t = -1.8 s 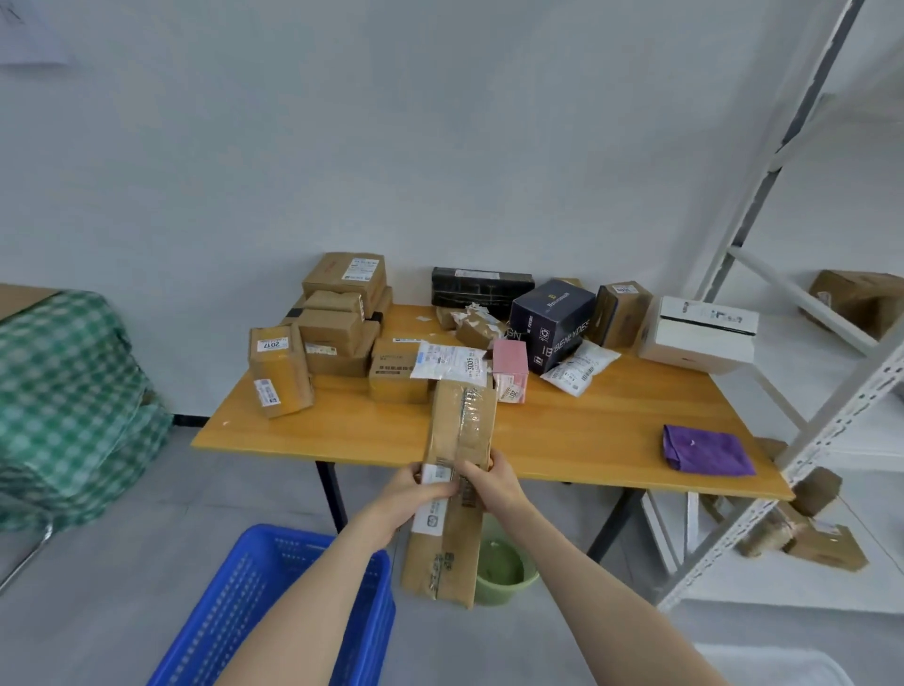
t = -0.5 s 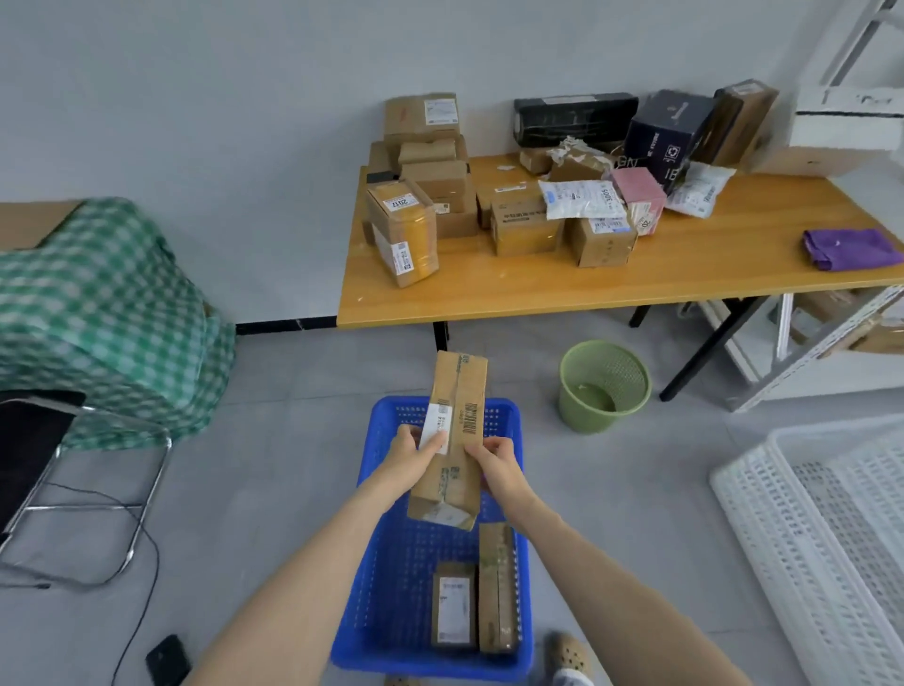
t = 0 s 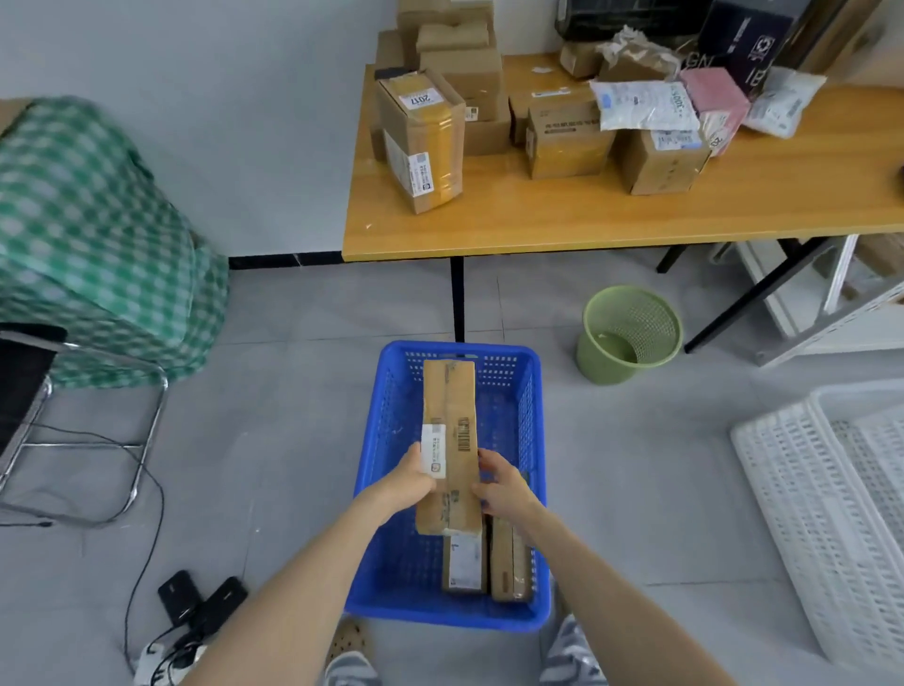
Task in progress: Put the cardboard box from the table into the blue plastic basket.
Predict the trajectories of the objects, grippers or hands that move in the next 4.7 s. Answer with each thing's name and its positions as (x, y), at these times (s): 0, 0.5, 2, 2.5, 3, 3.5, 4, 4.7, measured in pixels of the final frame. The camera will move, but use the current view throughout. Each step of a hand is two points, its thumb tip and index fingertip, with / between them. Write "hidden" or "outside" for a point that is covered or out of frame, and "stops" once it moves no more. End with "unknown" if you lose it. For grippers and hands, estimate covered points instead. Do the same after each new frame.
long narrow brown cardboard box: (449, 446) (405, 495) (401, 522) (396, 518) (396, 518) hidden hidden hidden
left hand: (438, 484)/(438, 450) (393, 534)/(390, 505) (399, 568)/(392, 558) (415, 498)/(409, 480) (445, 287)/(434, 240) (706, 119)/(683, 54) (763, 24)/outside outside
right hand: (468, 482)/(466, 454) (425, 535)/(422, 511) (396, 579)/(406, 564) (422, 508)/(436, 486) (519, 314)/(539, 280) outside outside outside

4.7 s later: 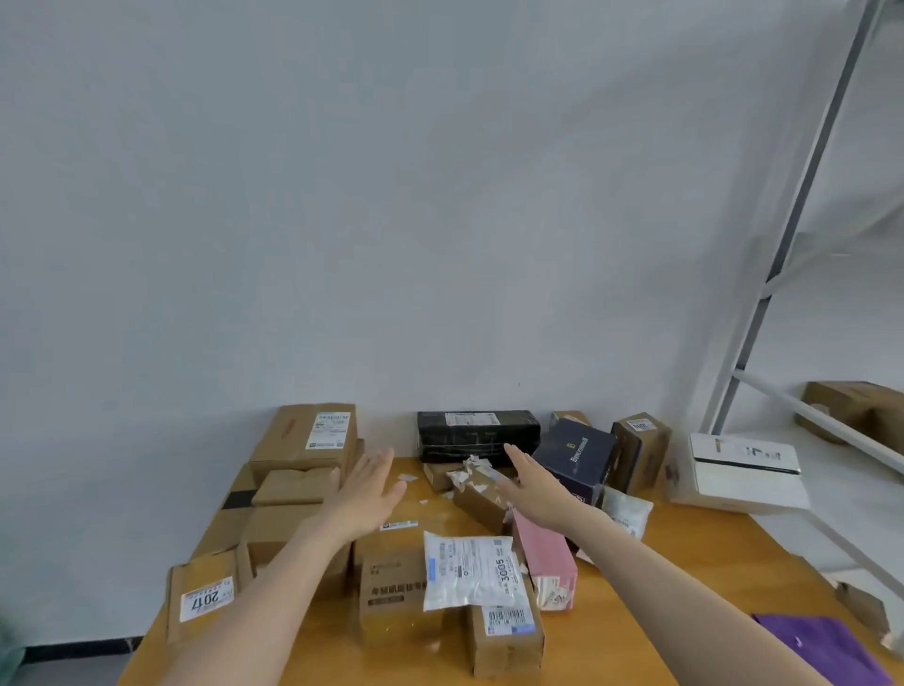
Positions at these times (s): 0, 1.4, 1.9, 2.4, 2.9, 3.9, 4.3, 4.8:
long black box with gold print: (477, 434) (478, 431) (469, 426) (451, 385) (456, 440) (533, 550) (521, 610) outside
left hand: (405, 480)/(393, 443) (436, 423)/(424, 409) (424, 408)/(412, 394) (391, 397)/(389, 367) (372, 422)/(361, 414) (427, 561)/(419, 555) (374, 632)/(370, 619) outside
right hand: (494, 475)/(503, 438) (517, 420)/(530, 415) (514, 411)/(531, 418) (515, 386)/(514, 387) (537, 422)/(545, 433) (650, 545)/(629, 533) (669, 604)/(654, 599) outside

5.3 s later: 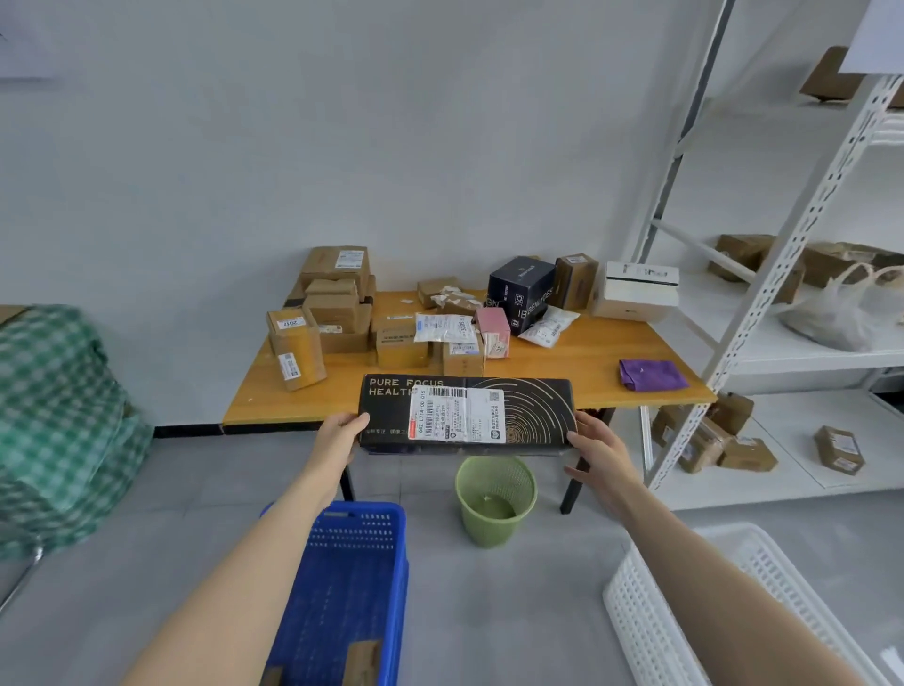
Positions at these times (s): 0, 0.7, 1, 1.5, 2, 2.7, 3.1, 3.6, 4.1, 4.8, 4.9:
long narrow brown cardboard box: (271, 676) (271, 676) (271, 676) (271, 676) (271, 676) (271, 676) (271, 676) (271, 676) (271, 676) outside outside
long black box with gold print: (468, 414) (404, 458) (334, 460) (266, 488) (260, 589) (248, 685) (273, 684) outside (285, 648) (311, 620) (309, 621)
left hand: (366, 414)/(367, 418) (303, 477)/(295, 471) (271, 495)/(268, 485) (225, 514)/(234, 522) (226, 636)/(235, 625) outside outside outside outside/(262, 666) (254, 680)/(259, 671) outside/(258, 677)
right hand: (569, 434)/(569, 413) (508, 442)/(504, 408) (371, 456)/(387, 428) (235, 522)/(288, 505) (224, 621)/(289, 616) outside outside outside outside/(283, 680) (284, 683)/(308, 670) (287, 684)/(307, 665)

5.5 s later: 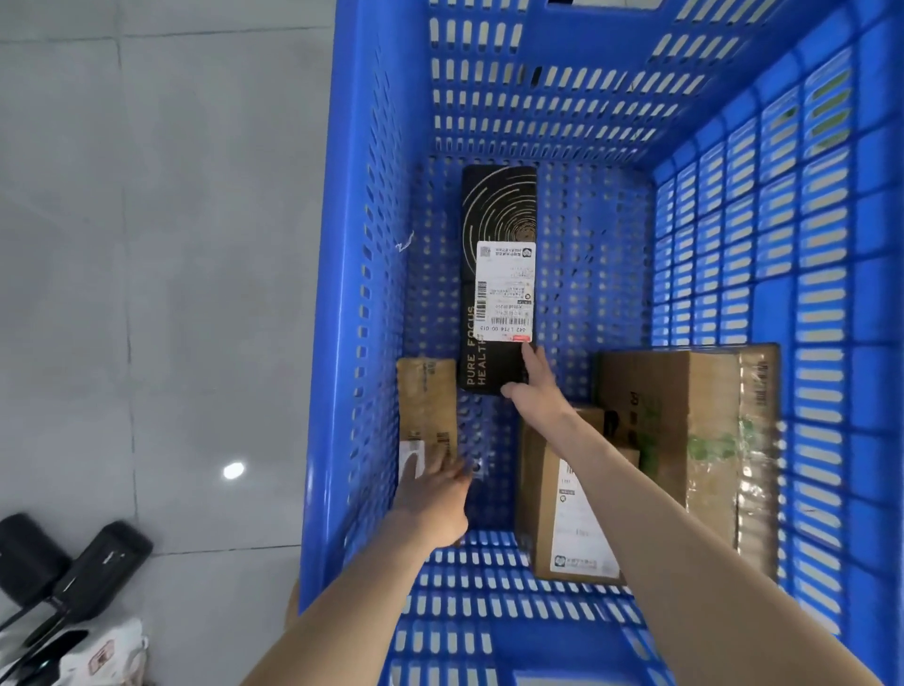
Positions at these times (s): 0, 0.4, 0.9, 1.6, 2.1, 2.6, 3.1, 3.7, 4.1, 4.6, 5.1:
long narrow brown cardboard box: (428, 431) (427, 434) (433, 457) stops
long black box with gold print: (499, 279) (497, 280) (501, 281) (446, 240) (448, 265) stops
left hand: (447, 496)/(471, 455) (453, 516)/(461, 481) (474, 396)/(458, 353) (443, 355)/(436, 338) (452, 379)/(438, 325) unknown
right hand: (503, 385)/(524, 337) (498, 397)/(520, 347) (517, 390)/(520, 370) (450, 361)/(456, 328) (542, 374)/(560, 314) unknown

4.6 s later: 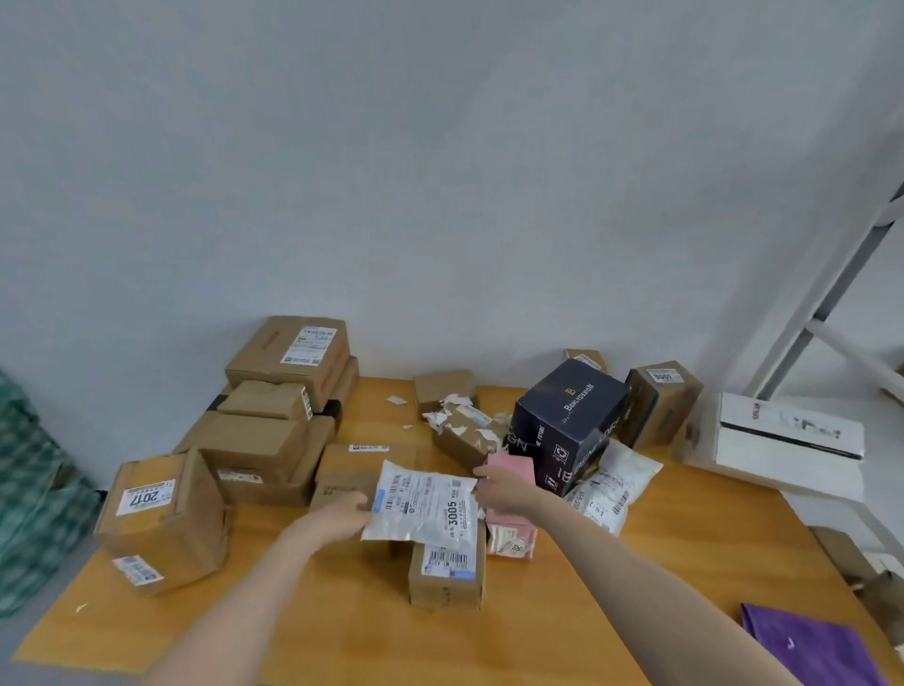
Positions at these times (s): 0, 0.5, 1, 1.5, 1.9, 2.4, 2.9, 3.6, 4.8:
white plastic mailer labelled 3005: (421, 506) (423, 473) (455, 423) (519, 448) (551, 491) (492, 610) outside hidden hidden
left hand: (375, 514)/(368, 519) (406, 467)/(405, 457) (449, 446)/(453, 431) (510, 454)/(511, 442) (516, 539)/(525, 498) outside/(452, 607) outside unknown
right hand: (480, 495)/(475, 474) (432, 480)/(450, 456) (457, 449)/(463, 432) (523, 471)/(527, 467) (566, 535)/(565, 515) outside/(521, 665) outside unknown

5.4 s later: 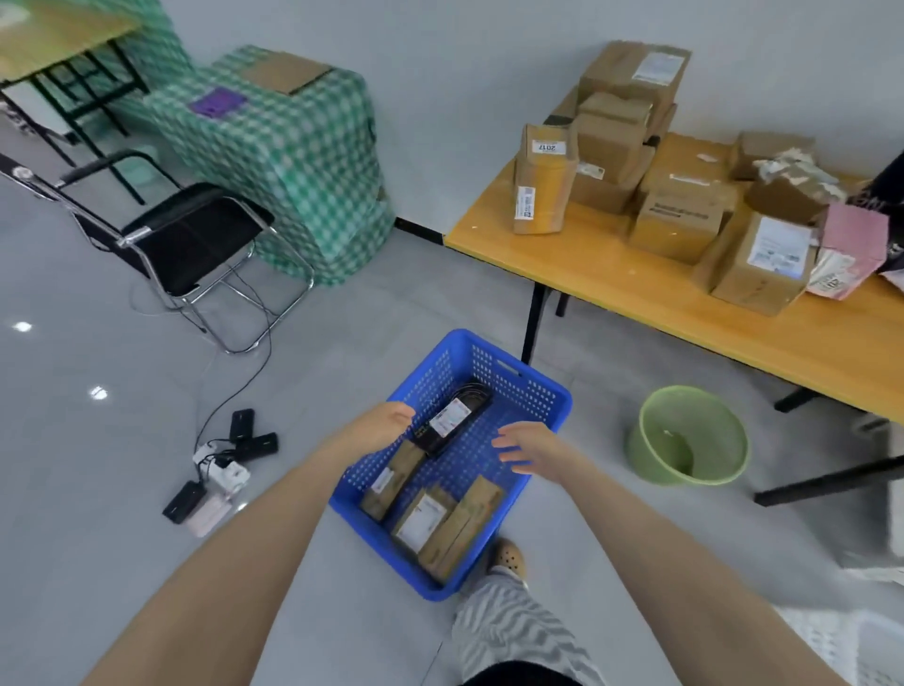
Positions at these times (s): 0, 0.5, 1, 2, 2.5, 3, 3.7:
long black box with gold print: (452, 417) (452, 417) (452, 417) (442, 413) (442, 380) (471, 363) (841, 601)
left hand: (400, 424)/(411, 415) (403, 384)/(413, 374) (408, 411)/(417, 402) (429, 414)/(420, 415) (425, 390)/(420, 390) (428, 384)/(442, 372) (790, 604)/(813, 569)
right hand: (502, 433)/(499, 434) (480, 398)/(480, 399) (438, 435)/(439, 433) (439, 429)/(438, 440) (432, 393)/(440, 403) (445, 393)/(465, 391) (832, 665)/(795, 635)

